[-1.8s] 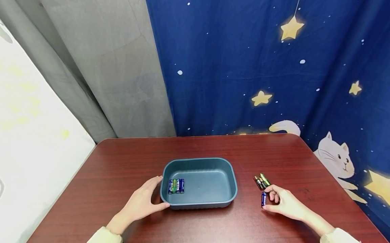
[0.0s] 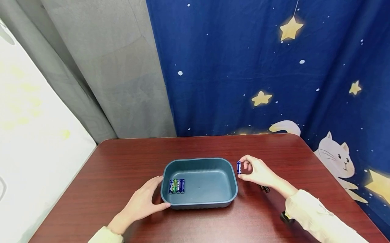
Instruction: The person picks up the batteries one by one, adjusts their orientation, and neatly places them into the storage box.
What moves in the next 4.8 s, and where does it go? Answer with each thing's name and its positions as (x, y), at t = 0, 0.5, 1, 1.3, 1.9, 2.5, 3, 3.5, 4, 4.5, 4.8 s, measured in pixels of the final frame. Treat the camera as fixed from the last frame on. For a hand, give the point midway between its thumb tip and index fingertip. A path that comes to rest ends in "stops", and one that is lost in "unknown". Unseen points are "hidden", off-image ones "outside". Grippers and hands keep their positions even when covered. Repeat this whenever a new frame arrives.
blue battery: (239, 168) (221, 165) (201, 170) (193, 174) (186, 184) stops
right hand: (237, 171) (218, 167) (198, 171) (190, 175) (183, 184) (183, 182) (199, 175) (240, 170) (265, 178) (263, 182) (263, 182)

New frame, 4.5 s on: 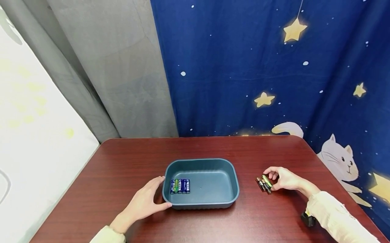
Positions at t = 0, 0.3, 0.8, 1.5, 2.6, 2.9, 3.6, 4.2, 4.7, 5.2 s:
green battery: (267, 181) (267, 181) (268, 175) (247, 163) (199, 169) (194, 177) (192, 185) stops
right hand: (265, 183) (265, 184) (264, 178) (243, 166) (195, 172) (190, 180) (188, 187) (193, 181) (213, 175) (242, 174)

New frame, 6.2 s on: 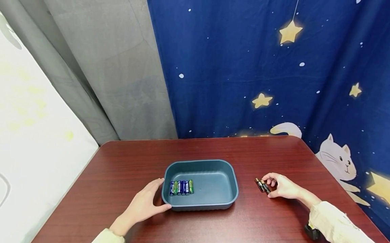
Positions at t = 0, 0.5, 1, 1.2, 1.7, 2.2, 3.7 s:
black and gold battery: (266, 188) (266, 186) (259, 176) (252, 172) (224, 170) (202, 172) (195, 187)
right hand: (263, 190) (263, 189) (255, 179) (248, 174) (220, 172) (199, 175) (190, 186)

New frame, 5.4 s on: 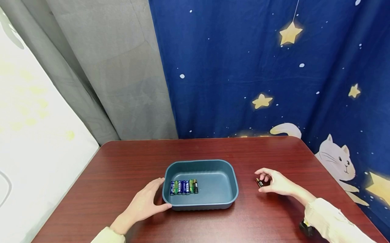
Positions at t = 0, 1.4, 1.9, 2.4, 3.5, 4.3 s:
black and gold battery: (260, 184) (251, 176) (243, 168) (219, 171) (199, 183) (199, 185)
right hand: (254, 183) (248, 178) (240, 169) (215, 172) (195, 186) (198, 180)

